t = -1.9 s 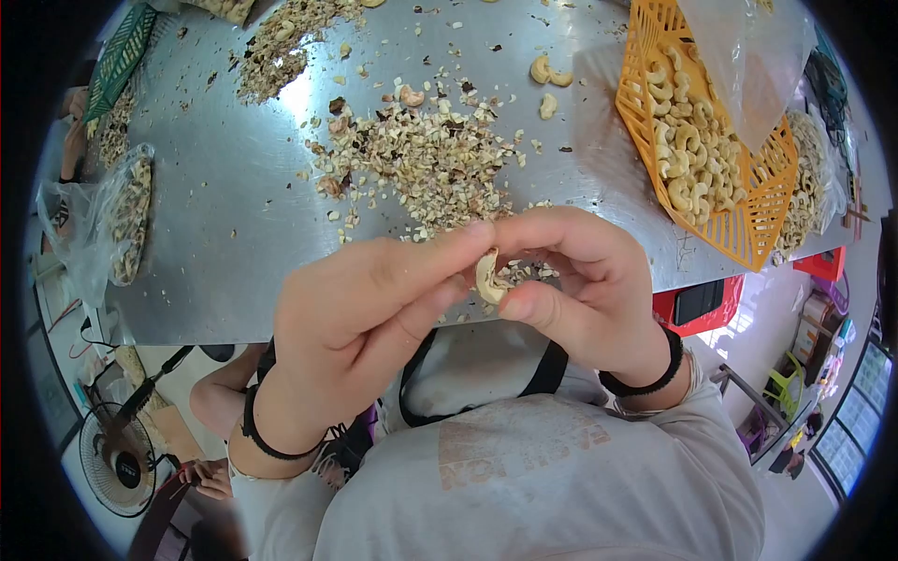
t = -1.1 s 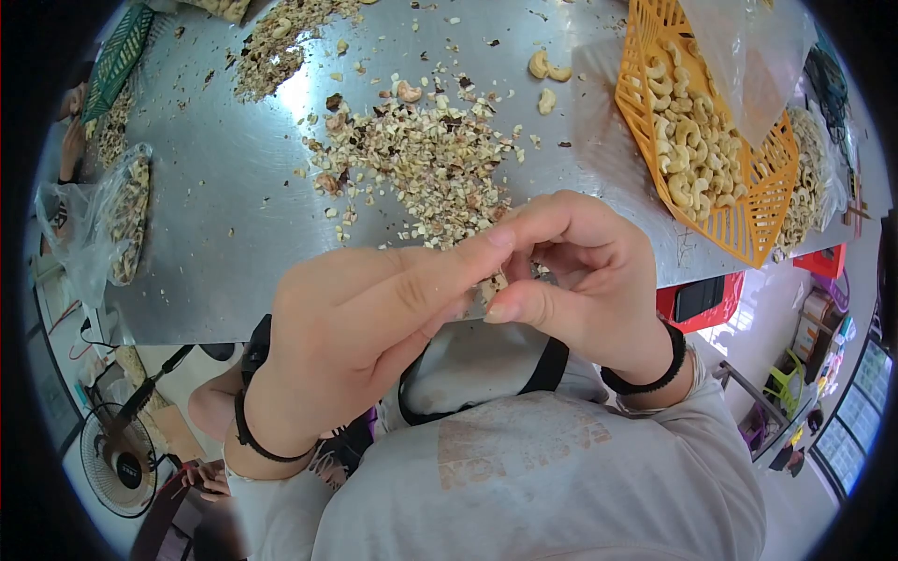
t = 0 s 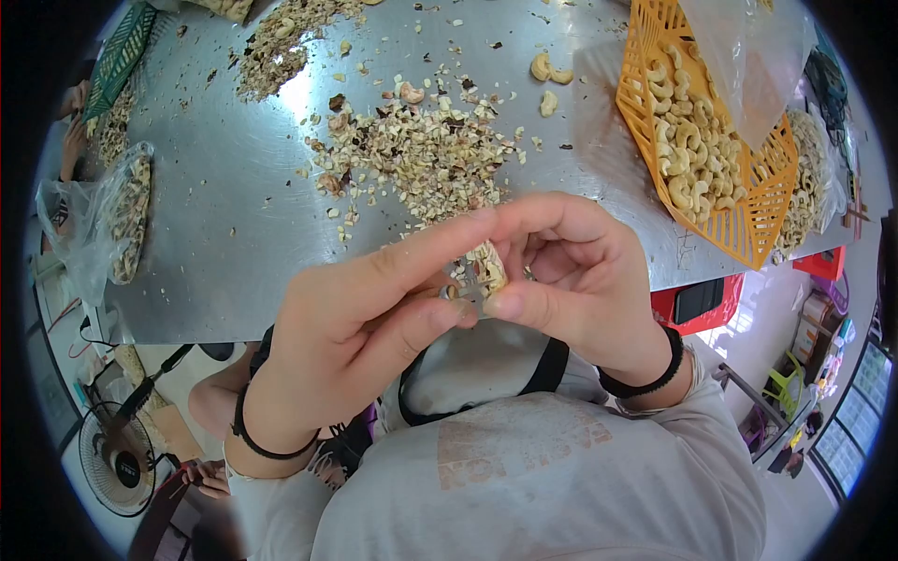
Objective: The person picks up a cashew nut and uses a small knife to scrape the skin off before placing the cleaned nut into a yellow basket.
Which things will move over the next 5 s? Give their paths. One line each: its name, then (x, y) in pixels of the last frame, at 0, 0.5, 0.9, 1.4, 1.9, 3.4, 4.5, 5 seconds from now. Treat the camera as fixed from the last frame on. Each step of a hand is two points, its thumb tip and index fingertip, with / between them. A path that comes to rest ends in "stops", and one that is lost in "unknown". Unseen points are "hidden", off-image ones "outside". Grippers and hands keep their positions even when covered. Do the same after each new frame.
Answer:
cashew nut: (488, 268) (491, 290) (473, 289) (480, 264) (479, 260) (495, 240) (492, 248) (489, 256)
small wooden-handled knife: (452, 292) (465, 300) (455, 288) (445, 273) (459, 277) (453, 270) stops
left hand: (448, 312)/(466, 224) (443, 306)/(487, 240) (418, 286)/(454, 230) (440, 293)/(463, 215) (438, 280)/(469, 215) (444, 286)/(460, 212) (454, 288)/(464, 207) (448, 292)/(465, 228)
right hand: (500, 306)/(492, 235) (491, 329)/(500, 263) (479, 330)/(482, 262) (492, 303)/(484, 235) (486, 299)/(478, 231) (529, 249)/(507, 212) (527, 264)/(515, 221) (504, 281)/(507, 244)

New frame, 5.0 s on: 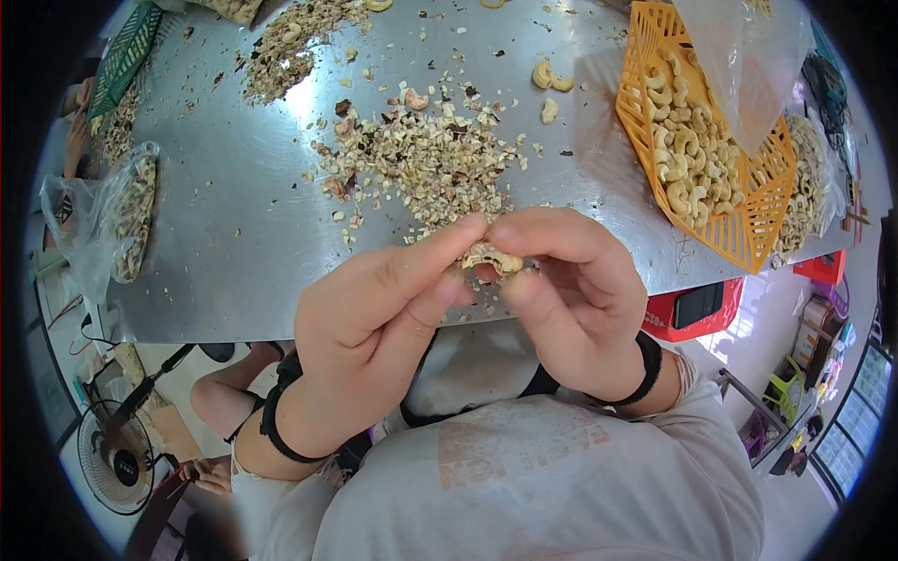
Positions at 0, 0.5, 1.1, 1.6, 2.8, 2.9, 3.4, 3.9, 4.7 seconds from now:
cashew nut: (491, 258) (503, 261) (514, 251) (511, 252) (503, 246) (502, 241) (492, 254) (484, 242) hidden
small wooden-handled knife: (456, 276) (458, 281) (483, 286) hidden hidden hidden hidden hidden hidden
left hand: (451, 293)/(468, 232) (454, 304)/(476, 232) (471, 308)/(501, 237) (463, 290)/(499, 229) (452, 300)/(477, 218) (457, 306)/(477, 219) (455, 302)/(484, 241) (444, 296)/(467, 236) (414, 323)/(434, 237)
right hand: (505, 283)/(509, 247) (525, 270)/(526, 232) (516, 291)/(526, 217) (497, 298)/(515, 221) (510, 279)/(516, 209) (510, 277)/(511, 207) (493, 292)/(501, 237) (481, 280)/(490, 230) (498, 234)/(507, 204)

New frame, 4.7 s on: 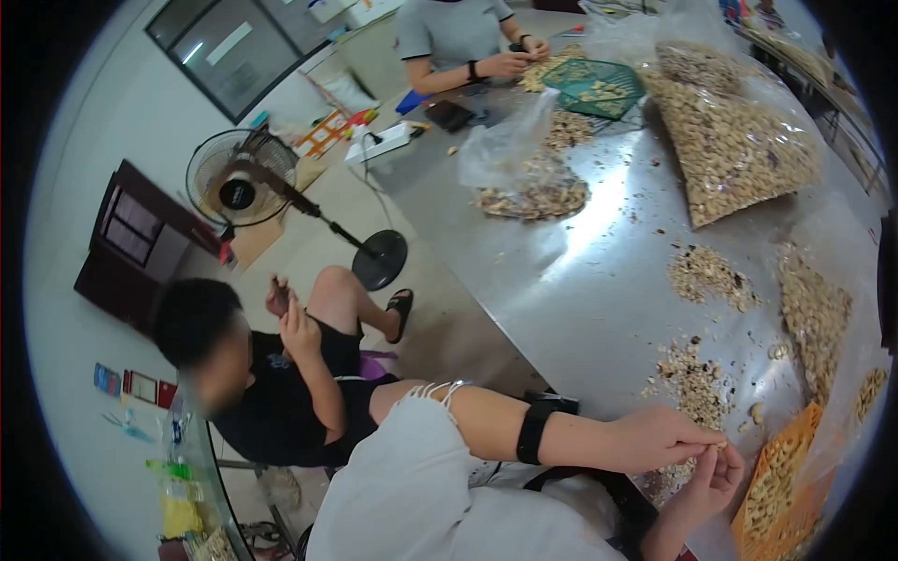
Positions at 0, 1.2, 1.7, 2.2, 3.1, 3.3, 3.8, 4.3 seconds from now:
small wooden-handled knife: hidden (701, 445) (706, 446) (690, 431) (698, 456) stops
left hand: (699, 449)/(728, 432) (691, 452)/(719, 429) (698, 446)/(723, 431) (698, 442)/(700, 436) (697, 458)/(718, 438) (695, 453)/(717, 435) (694, 454)/(715, 434) (689, 459)/(728, 437)
right hand: (713, 451)/(723, 444) (718, 456)/(728, 436) (718, 458)/(728, 438) (692, 461)/(710, 445) (713, 461)/(708, 454) (713, 460)/(710, 454) (712, 463)/(716, 455) (706, 464)/(716, 455)

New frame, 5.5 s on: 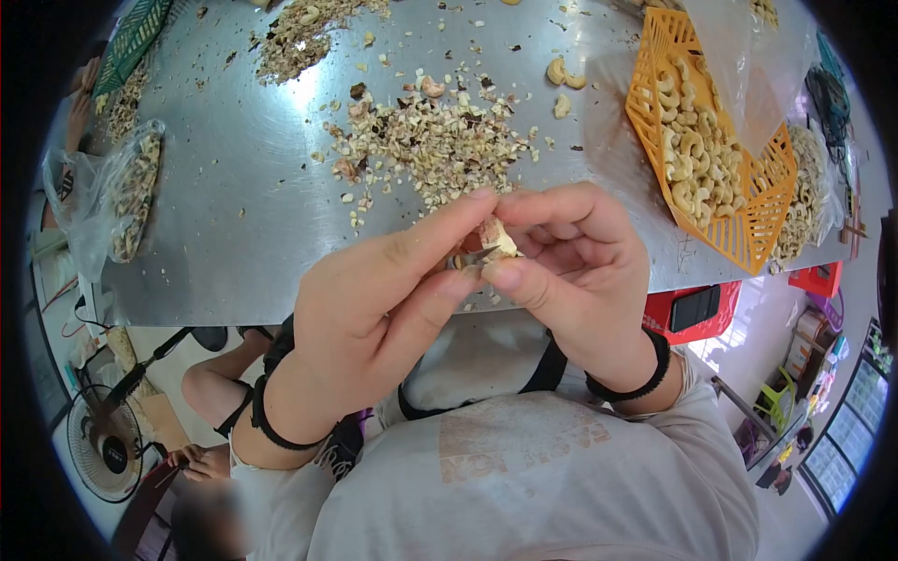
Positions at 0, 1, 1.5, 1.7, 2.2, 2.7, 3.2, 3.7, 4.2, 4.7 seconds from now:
cashew nut: (497, 240) (498, 248) (492, 245) (497, 252) (495, 250) (494, 262) (493, 263) (488, 287) stops
small wooden-handled knife: (464, 259) (470, 265) (456, 263) (461, 268) (453, 260) (466, 276) (447, 279) (444, 293) (446, 296) (458, 282)
left hand: (459, 282)/(479, 197) (452, 275)/(494, 212) (454, 281)/(486, 205) (455, 288)/(492, 213) (451, 276)/(484, 208) (443, 285)/(484, 233) (454, 293)/(481, 211) (444, 311)/(485, 240) (456, 314)/(481, 233) (451, 296)/(488, 232)
right hand: (505, 278)/(510, 208) (503, 275)/(506, 221) (500, 280)/(510, 227) (506, 285)/(510, 237) (509, 288)/(515, 252) (509, 296)/(513, 252) (516, 299)/(516, 256) (509, 317)/(509, 281) (513, 309)/(509, 267) (507, 313)/(508, 272)

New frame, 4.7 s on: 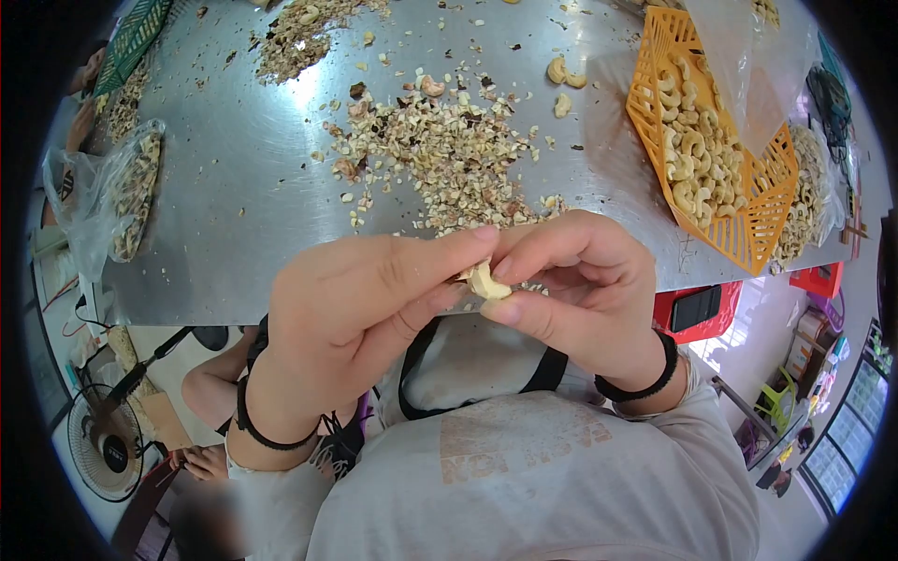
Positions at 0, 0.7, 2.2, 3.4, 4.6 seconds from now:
cashew nut: (485, 282) (488, 273) (507, 245) (518, 248) (498, 274)
small wooden-handled knife: (457, 282) (454, 276) (475, 259) (479, 278) (477, 277)
left hand: (450, 297)/(487, 232) (446, 293)/(483, 231) (458, 279)/(493, 199) (471, 293)/(496, 208) (448, 285)/(498, 221)
right hand: (507, 313)/(507, 273) (513, 301)/(513, 261) (529, 262)/(517, 214) (538, 251)/(516, 222) (511, 294)/(513, 251)

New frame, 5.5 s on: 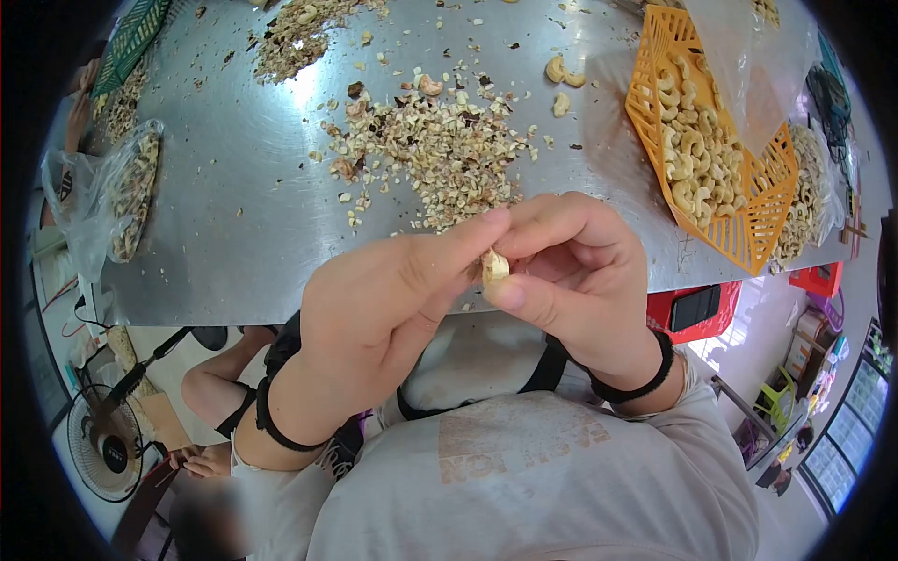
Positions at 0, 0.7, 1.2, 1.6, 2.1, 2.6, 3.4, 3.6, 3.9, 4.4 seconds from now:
cashew nut: (494, 268) (498, 269) (495, 242) (488, 241) (474, 256) (486, 255) (501, 242) (500, 246) (494, 245) (503, 234)
small wooden-handled knife: (473, 275) (476, 275) (441, 250) (458, 250) (414, 231) (413, 243) (455, 268) (457, 261) (447, 251) (453, 249)
left hand: (446, 279)/(496, 214) (454, 284)/(490, 218) (428, 258)/(445, 179) (446, 266)/(470, 189) (441, 244)/(454, 208) (445, 246)/(455, 228) (460, 293)/(468, 206) (459, 278)/(479, 201) (447, 278)/(466, 201) (449, 270)/(477, 204)
right hand: (501, 294)/(509, 248) (504, 292)/(512, 243) (525, 258)/(505, 225) (519, 262)/(507, 226) (495, 285)/(491, 255) (495, 283)/(492, 229) (499, 274)/(528, 232) (499, 276)/(525, 240) (504, 273)/(524, 230) (516, 262)/(530, 219)

